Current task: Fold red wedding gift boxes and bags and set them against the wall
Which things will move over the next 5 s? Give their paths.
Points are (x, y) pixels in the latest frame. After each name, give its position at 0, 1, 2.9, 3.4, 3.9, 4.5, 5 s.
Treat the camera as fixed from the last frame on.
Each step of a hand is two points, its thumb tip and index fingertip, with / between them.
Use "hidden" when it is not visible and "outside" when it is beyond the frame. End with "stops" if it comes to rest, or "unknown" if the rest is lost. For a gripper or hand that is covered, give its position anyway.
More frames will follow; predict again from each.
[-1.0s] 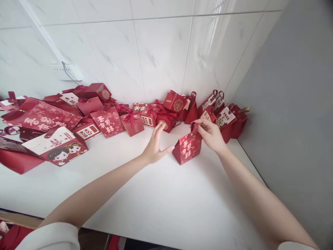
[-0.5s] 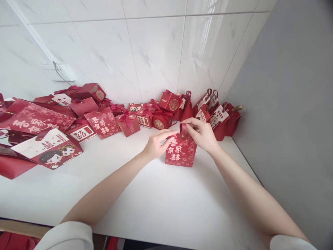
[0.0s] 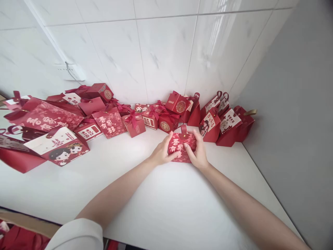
red floral gift box with loop handle: (182, 147) (180, 135) (177, 133) (177, 133) (178, 136) (175, 140) (180, 137)
left hand: (178, 153)/(170, 130) (169, 136)/(171, 130) (171, 139)/(171, 138) (171, 139)/(170, 138) (167, 135)/(166, 135) (178, 149)/(170, 131) (176, 154)/(175, 133)

